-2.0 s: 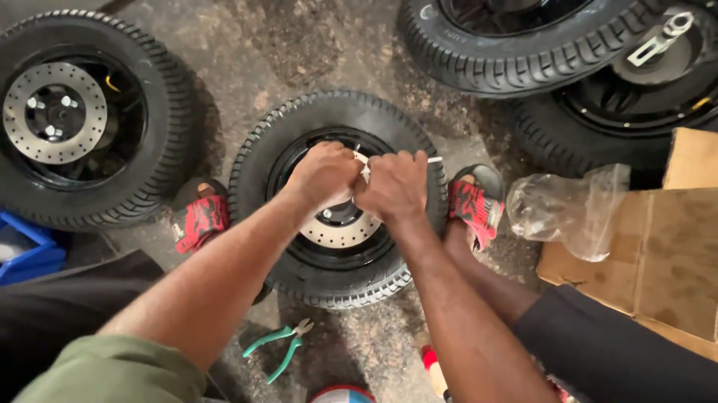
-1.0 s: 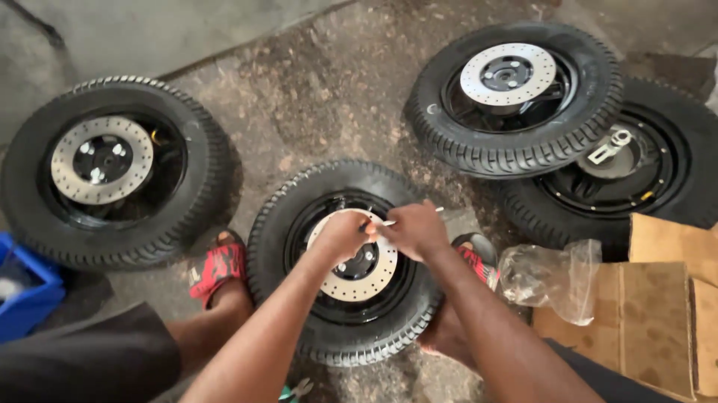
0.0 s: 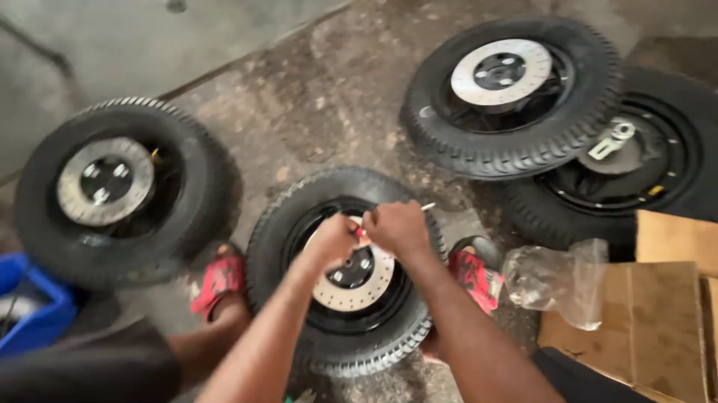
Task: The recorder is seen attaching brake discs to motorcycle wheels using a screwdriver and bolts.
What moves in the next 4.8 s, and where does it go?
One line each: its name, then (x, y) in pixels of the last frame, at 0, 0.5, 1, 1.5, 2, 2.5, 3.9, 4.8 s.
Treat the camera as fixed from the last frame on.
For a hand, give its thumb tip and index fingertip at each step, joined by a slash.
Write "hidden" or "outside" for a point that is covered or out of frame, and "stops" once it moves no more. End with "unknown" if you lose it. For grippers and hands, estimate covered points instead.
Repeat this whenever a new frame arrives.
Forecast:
T-handle hex key with blue and red grip: (376, 224) (380, 219) (381, 231) (380, 231) (380, 229) (383, 229) (383, 229) (391, 235)
left hand: (365, 238)/(364, 242) (371, 239)/(376, 238) (378, 245)/(375, 243) (378, 245)/(375, 245) (383, 245)/(380, 242) (378, 248)/(379, 243) (378, 249)/(379, 241) (389, 242)/(376, 240)
right hand: (372, 215)/(388, 231) (369, 214)/(387, 225) (368, 219)/(383, 226) (369, 220)/(384, 227) (371, 219)/(384, 225) (377, 222)/(384, 229) (380, 241)/(396, 227) (385, 245)/(405, 234)

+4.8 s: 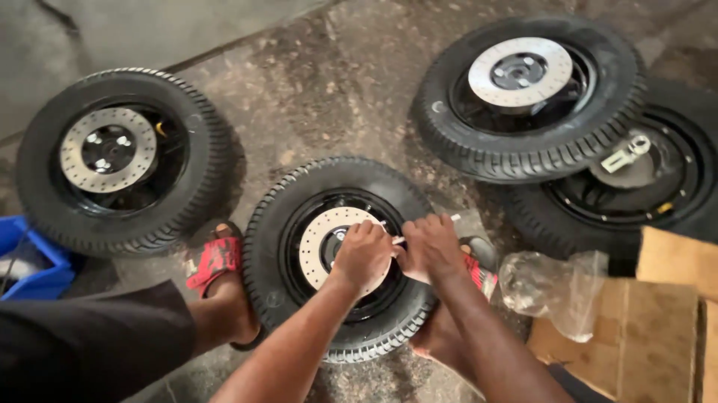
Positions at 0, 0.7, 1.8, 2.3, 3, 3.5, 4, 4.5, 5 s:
T-handle hex key with blue and red grip: (397, 240) (397, 237) (375, 238) (354, 236) (357, 229) (354, 232) (345, 226) stops
left hand: (395, 247)/(381, 244) (380, 249)/(377, 241) (369, 243)/(370, 243) (343, 247)/(348, 246) (349, 246)/(353, 240) (348, 248)/(349, 244) (343, 244)/(346, 239) (349, 246)/(346, 244) (351, 244)/(351, 248)
right hand: (390, 249)/(411, 240) (390, 249)/(410, 241) (382, 238)/(386, 237) (357, 238)/(362, 236) (360, 231)/(363, 227) (356, 228)/(356, 225) (342, 221)/(348, 222) (344, 225)/(349, 228) (343, 229)/(346, 226)

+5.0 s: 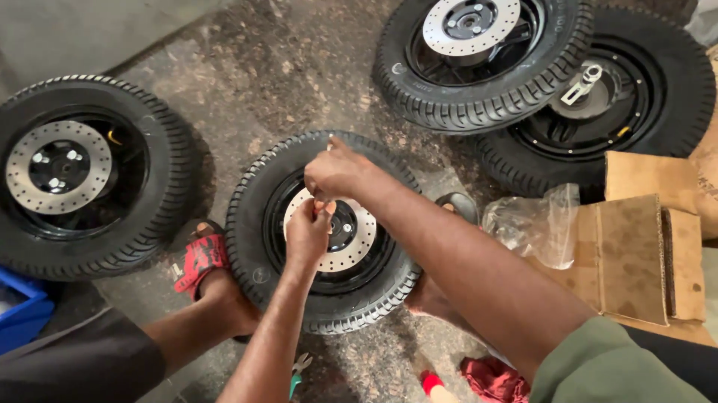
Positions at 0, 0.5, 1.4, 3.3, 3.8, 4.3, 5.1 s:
T-handle hex key with blue and red grip: (321, 196) (323, 199) (337, 226) (348, 227) (333, 249) (350, 232) (371, 217)
left hand: (328, 211)/(329, 216) (326, 216)/(326, 219) (338, 238)/(332, 227) (336, 234)/(326, 230) (330, 236)/(322, 234) (341, 233)/(331, 227) (354, 221)/(344, 220)
right hand: (317, 198)/(320, 195) (321, 202)/(321, 195) (342, 226)/(351, 236) (373, 205)/(386, 210) (334, 257)/(316, 244) (401, 221)/(403, 245) (517, 227)/(491, 234)

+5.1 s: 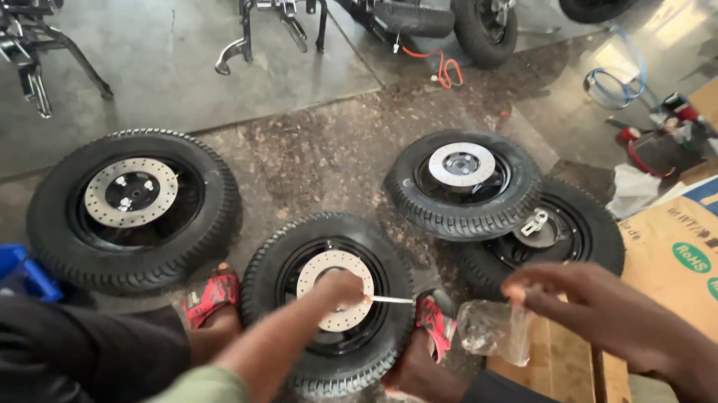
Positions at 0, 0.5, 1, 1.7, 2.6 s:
T-handle hex key with blue and red grip: (376, 299) (375, 291) (411, 207) (222, 251) (230, 259)
black wheel with silver brake disc: (331, 298) (331, 298) (331, 298) (327, 294) (311, 248)
left hand: (361, 299)/(350, 297) (357, 289)/(349, 294) (390, 223)/(379, 222) (221, 262)/(211, 277) (235, 264)/(233, 279)
right hand: (526, 292)/(507, 299) (491, 287)/(483, 280) (460, 328)/(464, 337) (393, 271)/(394, 287) (368, 200)/(390, 186)

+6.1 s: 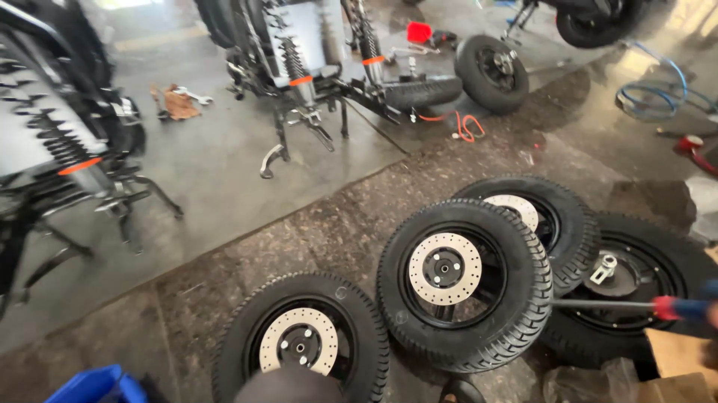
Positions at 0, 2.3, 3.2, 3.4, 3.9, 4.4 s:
T-handle hex key with blue and red grip: hidden (282, 348) (307, 290) (296, 292) (291, 291) (299, 292)
left hand: (88, 383)/(95, 376) outside (139, 336)/(147, 334) (193, 344)/(197, 343) (227, 346)/(228, 344) (225, 348)/(234, 340)

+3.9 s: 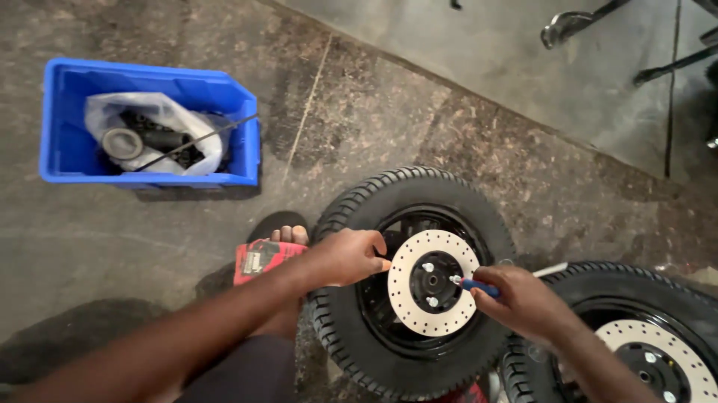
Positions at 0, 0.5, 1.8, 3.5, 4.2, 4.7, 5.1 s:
T-handle hex key with blue and red grip: (487, 288) (486, 291) (475, 313) (469, 297) (462, 284) (484, 294) (499, 301)
left hand: (383, 268)/(377, 257) (379, 265)/(383, 256) (378, 270)/(373, 263) (344, 240)/(352, 248) (349, 233)/(355, 237) stops
right hand: (477, 297)/(475, 284) (475, 299)/(473, 289) (464, 344)/(513, 316) (414, 275)/(408, 255) (417, 252)/(423, 252) unknown

